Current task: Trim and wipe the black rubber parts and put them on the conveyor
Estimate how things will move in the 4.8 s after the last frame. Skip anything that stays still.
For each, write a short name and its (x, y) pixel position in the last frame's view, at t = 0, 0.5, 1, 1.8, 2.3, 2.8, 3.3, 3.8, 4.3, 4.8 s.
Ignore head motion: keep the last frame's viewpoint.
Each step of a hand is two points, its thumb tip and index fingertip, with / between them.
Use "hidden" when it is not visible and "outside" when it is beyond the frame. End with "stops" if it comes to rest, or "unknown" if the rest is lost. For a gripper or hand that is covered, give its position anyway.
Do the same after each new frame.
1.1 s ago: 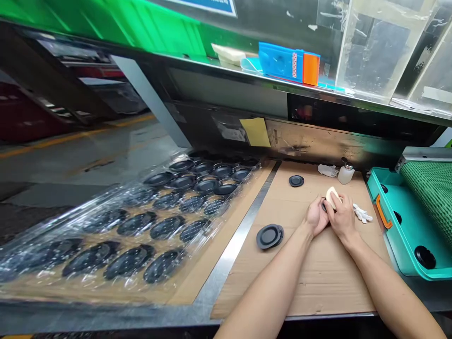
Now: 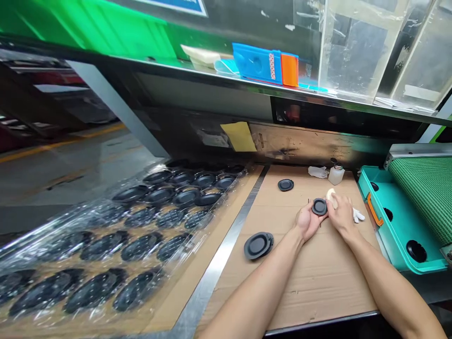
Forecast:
cream half-round sponge: (331, 196) (319, 208) (317, 209) (326, 197) (325, 200) (330, 202) (333, 210) stops
small white cloth: (358, 216) (358, 216) (358, 216) (358, 216) (358, 216) (351, 208) (344, 201) (315, 213) (324, 207) (332, 202)
left hand: (313, 199)/(322, 197) (316, 197)/(324, 197) (317, 198)/(324, 200) (318, 201)/(325, 201) (317, 201)/(323, 201) (310, 199)/(321, 198) (304, 196)/(314, 196) (314, 200)/(322, 200) (321, 202)/(326, 204) (319, 201)/(325, 202)
right hand: (328, 204)/(330, 195) (325, 206)/(324, 205) (327, 206)/(325, 207) (329, 200)/(331, 201) (328, 203)/(330, 203) (340, 198)/(340, 198) (347, 201)/(346, 204) (320, 214)/(317, 213) (325, 208)/(324, 207) (331, 205)/(330, 207)

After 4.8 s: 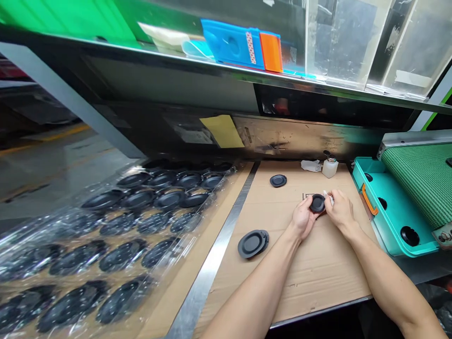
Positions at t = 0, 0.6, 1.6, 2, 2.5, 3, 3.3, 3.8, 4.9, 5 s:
black round rubber part: (317, 202) (316, 199) (306, 203) (309, 204) (318, 212) (318, 214) (320, 215) (321, 214) (309, 206) (308, 205)
small white cloth: (327, 196) (318, 232) (334, 206) (333, 211) (335, 219) (338, 228) (339, 233) (336, 228) (339, 212) (339, 212)
left hand: (314, 196)/(320, 196) (310, 194)/(318, 193) (300, 196)/(313, 194) (301, 196)/(319, 202) (315, 194)/(327, 213) (318, 194)/(325, 215) (319, 195)/(326, 216) (320, 195)/(328, 215) (303, 197)/(320, 204) (303, 198)/(320, 204)
right hand: (326, 199)/(325, 200) (314, 208)/(312, 207) (333, 190)/(334, 189) (326, 196)/(325, 198) (323, 206)/(320, 209) (323, 207)/(322, 210) (325, 208)/(324, 211) (326, 207)/(325, 212) (336, 192)/(336, 196) (336, 190)/(336, 194)

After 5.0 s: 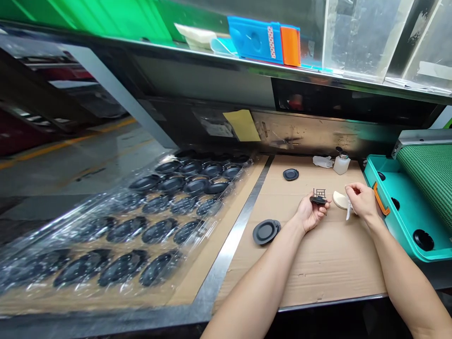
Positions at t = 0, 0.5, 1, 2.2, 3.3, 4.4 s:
black round rubber part: (319, 200) (326, 204) (330, 207) (333, 213) (323, 197) (311, 191)
cream half-round sponge: (340, 200) (340, 200) (340, 200) (340, 200) (336, 188) (349, 180)
small white cloth: (349, 208) (332, 199) (330, 199) (340, 205) hidden (344, 213)
left hand: (313, 192)/(330, 199) (319, 191)/(336, 204) (325, 190)/(338, 207) (331, 191)/(339, 214) (314, 188)/(327, 190) (301, 186)/(315, 182)
right hand: (347, 187)/(346, 190) (335, 197)/(331, 199) (334, 200)/(330, 204) (336, 203)/(334, 207) (335, 195)/(334, 187) (348, 185)/(350, 179)

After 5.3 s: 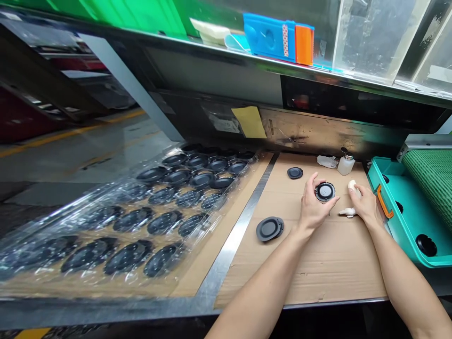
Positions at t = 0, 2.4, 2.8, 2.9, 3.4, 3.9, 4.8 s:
black round rubber part: (325, 191) hidden hidden hidden (268, 227) stops
black round rubber part: outside outside (451, 166) (408, 170) (325, 196) (324, 192) (325, 196)
cream half-round sponge: (352, 186) (352, 192) (353, 195) (354, 195) (334, 190) (322, 195) (334, 187)
left hand: (337, 196)/(317, 172) (446, 168)/(443, 160) outside/(446, 166) (422, 170)/(406, 165) (322, 185)/(334, 183) (320, 186)/(325, 178) (321, 186)/(331, 184)
right hand: (351, 189)/(353, 185) (349, 194)/(349, 192) (351, 194)/(351, 191) (351, 193)/(351, 191) (333, 196)/(333, 188) (323, 197)/(323, 191) (328, 199)/(327, 193)

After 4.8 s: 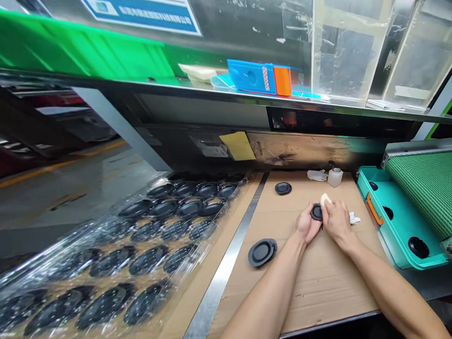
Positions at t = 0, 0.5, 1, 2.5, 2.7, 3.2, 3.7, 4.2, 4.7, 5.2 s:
black round rubber part: (317, 212) (311, 210) (315, 211) (322, 216) (320, 214) (320, 215) (324, 221) (324, 222) (324, 223) (327, 223)
cream half-round sponge: (325, 202) (338, 203) stops
small white cloth: (355, 218) (355, 218) (326, 211) (344, 198) (343, 200) (332, 209) (327, 212) hidden hidden hidden
left hand: (313, 202)/(322, 199) (304, 200)/(313, 198) (310, 201)/(317, 200) (315, 205)/(325, 204) (314, 206)/(323, 203) (313, 206)/(329, 210) (320, 205)/(331, 219) (320, 205)/(330, 224) (321, 204)/(330, 224) (325, 208)/(332, 230)
right hand: (320, 214)/(319, 208) (339, 205)/(340, 200) (326, 210)/(325, 211) (344, 199)/(341, 197) (343, 200)/(339, 200) (331, 207)/(330, 211) (328, 213)/(325, 217) (330, 216)/(329, 222) (328, 215)/(327, 221) (331, 217)/(332, 225)

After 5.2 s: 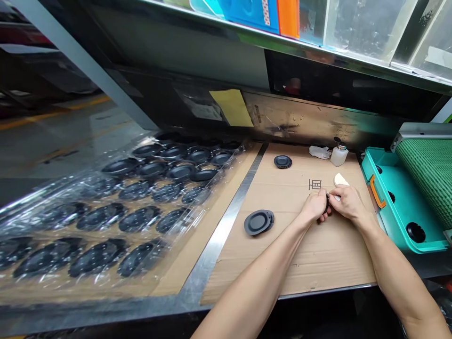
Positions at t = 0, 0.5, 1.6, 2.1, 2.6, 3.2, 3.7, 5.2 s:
black round rubber part: (327, 202) (330, 204) (316, 193) (321, 190) (320, 187) (322, 205) (273, 231) (263, 224)
cream half-round sponge: (341, 180) (341, 180) (341, 180) (341, 180) (341, 180) (342, 181) (342, 184) (364, 196)
small white cloth: hidden hidden (347, 211) (343, 187) (347, 209) stops
left hand: (325, 186)/(331, 208) (327, 191)/(331, 211) (311, 185)/(327, 189) (322, 178)/(326, 183) (334, 191)/(316, 169) (324, 190)/(323, 193) (290, 235)/(287, 216) (275, 238)/(274, 212)
right hand: (331, 196)/(331, 204) (332, 198)/(334, 207) (333, 188)/(331, 194) (338, 185)/(334, 188) (337, 190)/(336, 182) (342, 188)/(340, 180) (341, 190)/(339, 182) (375, 251)/(370, 248)

